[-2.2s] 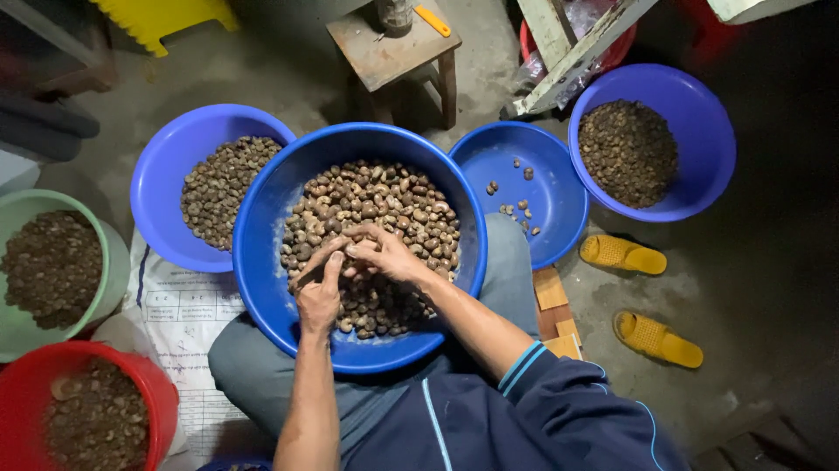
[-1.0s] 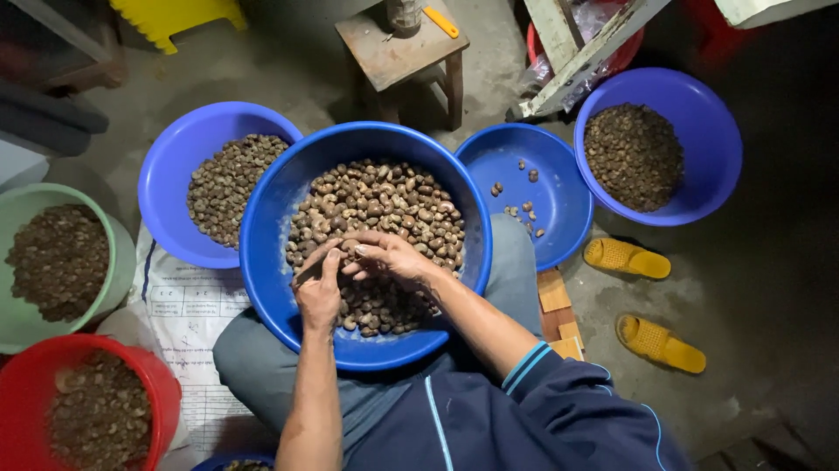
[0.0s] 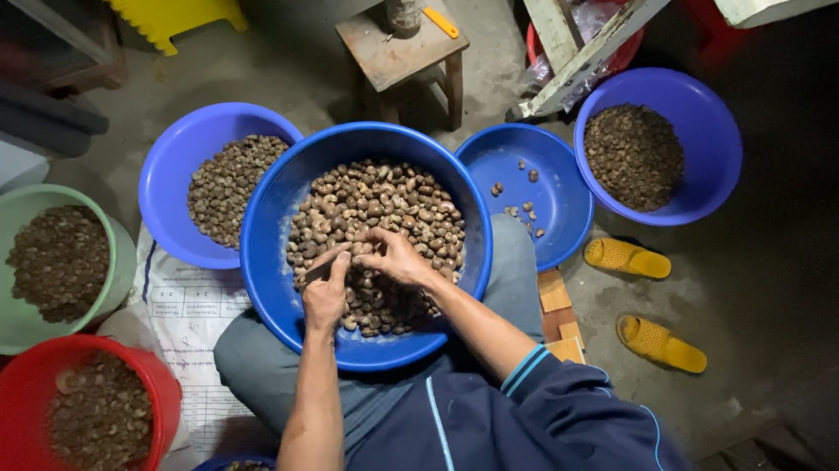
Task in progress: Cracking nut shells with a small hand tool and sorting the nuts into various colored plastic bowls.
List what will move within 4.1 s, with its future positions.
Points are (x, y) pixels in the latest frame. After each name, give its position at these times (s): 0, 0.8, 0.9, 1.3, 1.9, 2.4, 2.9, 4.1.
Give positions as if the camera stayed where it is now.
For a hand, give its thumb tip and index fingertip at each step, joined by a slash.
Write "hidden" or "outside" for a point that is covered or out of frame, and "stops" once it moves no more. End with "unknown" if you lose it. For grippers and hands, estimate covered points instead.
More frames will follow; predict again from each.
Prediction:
brown cashew nut: (359, 249) (459, 174) (482, 163) hidden hidden hidden hidden hidden
left hand: (350, 257)/(351, 250) (333, 258)/(335, 249) (333, 258)/(335, 250) (336, 258)/(339, 251) (335, 252)/(337, 245) (338, 255)/(339, 246) (353, 256)/(354, 248) (348, 254)/(351, 247)
right hand: (359, 259)/(359, 238) (451, 184)/(461, 164) (474, 171)/(486, 154) (471, 170)/(477, 148) (374, 267)/(370, 266) (373, 269)/(373, 262) (368, 247)/(358, 237) (358, 263)/(354, 240)

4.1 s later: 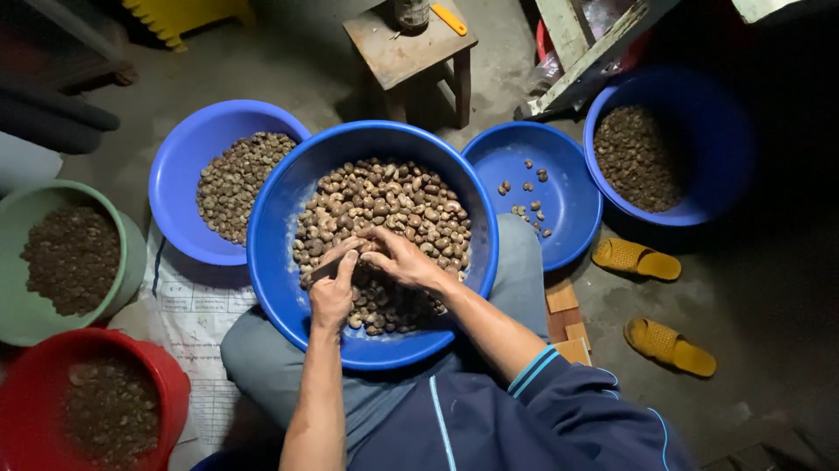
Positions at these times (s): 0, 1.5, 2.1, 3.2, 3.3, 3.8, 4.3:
brown cashew nut: hidden hidden hidden (374, 230) (371, 233) (362, 241) (361, 240)
left hand: (353, 251)/(356, 244) (336, 256)/(339, 250) (352, 250)/(353, 247) (349, 244)/(353, 239) stops
right hand: (362, 260)/(359, 237) (506, 175)/(508, 163) (398, 230)/(390, 221) (373, 243)/(381, 237) (372, 242)/(377, 239) (370, 244)/(366, 234) (372, 240)/(363, 231)

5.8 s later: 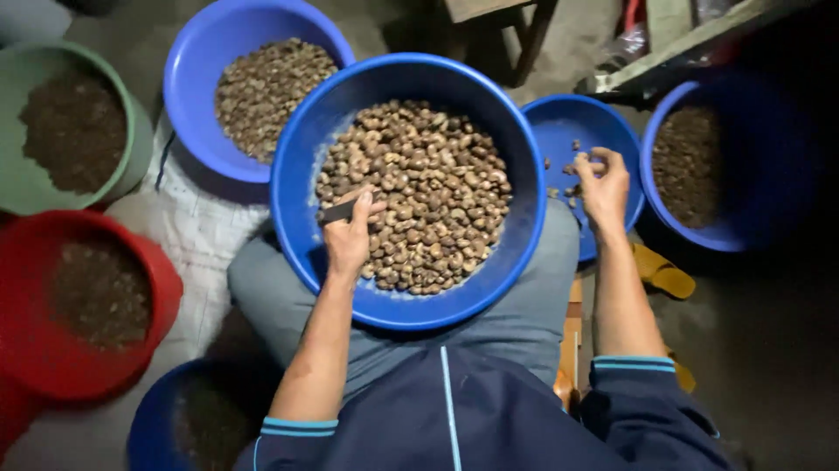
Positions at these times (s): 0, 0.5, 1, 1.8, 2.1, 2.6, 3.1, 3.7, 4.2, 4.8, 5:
small dark knife: (340, 212) (347, 211) (364, 212) (364, 212) (360, 211) stops
brown cashew nut: hidden hidden (402, 193) (400, 193) (401, 196) (502, 146) hidden hidden hidden hidden hidden
left hand: (367, 196)/(371, 191) (372, 193)/(375, 189) (393, 195)/(395, 189) (396, 196)/(399, 188) (396, 198)/(402, 191) (382, 196)/(386, 190) (386, 197)/(391, 194) (381, 192)/(383, 185) (378, 192)/(381, 184) (385, 195)/(388, 186) (387, 194)/(390, 184)
right hand: (577, 159)/(594, 151) (431, 176)/(426, 160) (410, 196)/(409, 190) (408, 200)/(402, 183) (409, 200)/(402, 182) (495, 155)/(500, 132) (551, 145)/(562, 126) (402, 211)/(395, 204) (395, 204)/(400, 196) (399, 190)/(398, 178) (399, 191)/(396, 177)

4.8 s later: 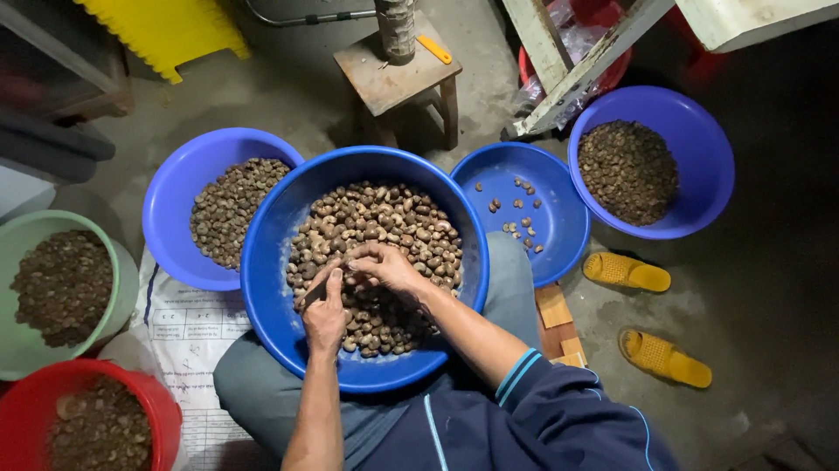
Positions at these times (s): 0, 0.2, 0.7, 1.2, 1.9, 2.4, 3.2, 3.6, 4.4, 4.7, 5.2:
small dark knife: (317, 290) (315, 293) (311, 295) (306, 294) (308, 295) (299, 296) (311, 297) stops
brown cashew nut: (347, 262) (347, 263) (345, 263) (344, 264) (347, 267) (485, 191) hidden hidden hidden hidden hidden
right hand: (354, 264)/(352, 254) (354, 265)/(349, 253) (355, 265)/(352, 253) (354, 266)/(352, 255) (356, 267)/(348, 253) (480, 200)/(483, 187) (369, 247)/(358, 235) (357, 261)/(360, 250) (356, 270)/(350, 251) stops

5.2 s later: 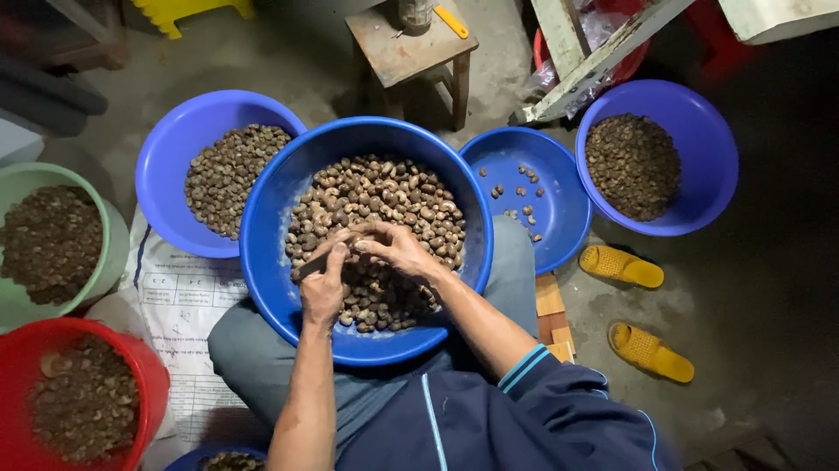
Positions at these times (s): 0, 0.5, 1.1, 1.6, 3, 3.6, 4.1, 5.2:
small dark knife: (315, 266) (318, 264) (306, 266) (298, 276) (308, 270) stops
brown cashew nut: (354, 243) (354, 242) (378, 219) hidden hidden hidden hidden hidden
left hand: (346, 244)/(350, 237) (344, 244)/(349, 238) (330, 244)/(336, 236) (319, 254)/(323, 245) (330, 249)/(335, 242) (337, 251)/(341, 243) (337, 252)/(342, 245) (343, 248)/(347, 239)
right hand: (362, 245)/(358, 227) (360, 248)/(355, 228) (379, 230)/(378, 213) (525, 201)/(531, 196) (366, 235)/(365, 230) (353, 250)/(344, 235) (354, 253)/(351, 235) (356, 250)/(355, 235)

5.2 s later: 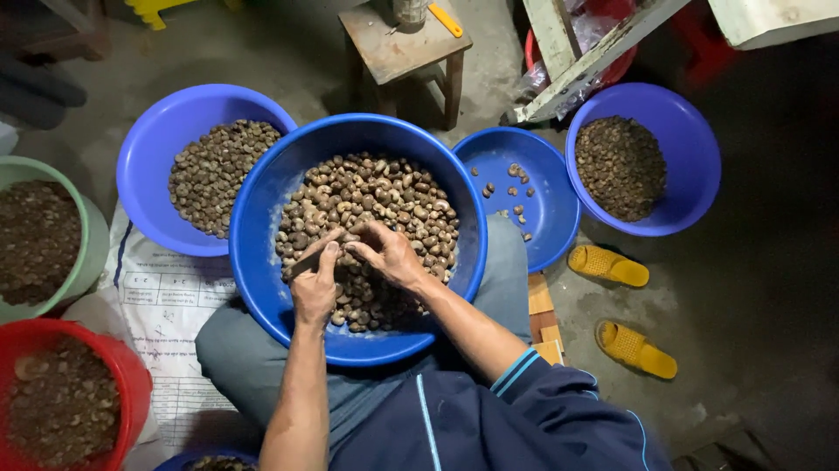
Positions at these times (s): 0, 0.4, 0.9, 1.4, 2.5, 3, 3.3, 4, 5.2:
left hand: (341, 243)/(345, 234) (338, 243)/(344, 235) (339, 246)/(344, 236) (335, 245)/(339, 234) (322, 247)/(325, 238) (321, 247)/(324, 237) (325, 246)/(328, 237) (341, 245)/(343, 237) (341, 245)/(346, 237)
right hand: (354, 246)/(353, 231) (351, 246)/(352, 231) (350, 249)/(348, 234) (358, 238)/(348, 229) (520, 174)/(535, 166) (367, 250)/(368, 235) (363, 256)/(356, 249) (358, 237)/(353, 228) (355, 248)/(349, 225)

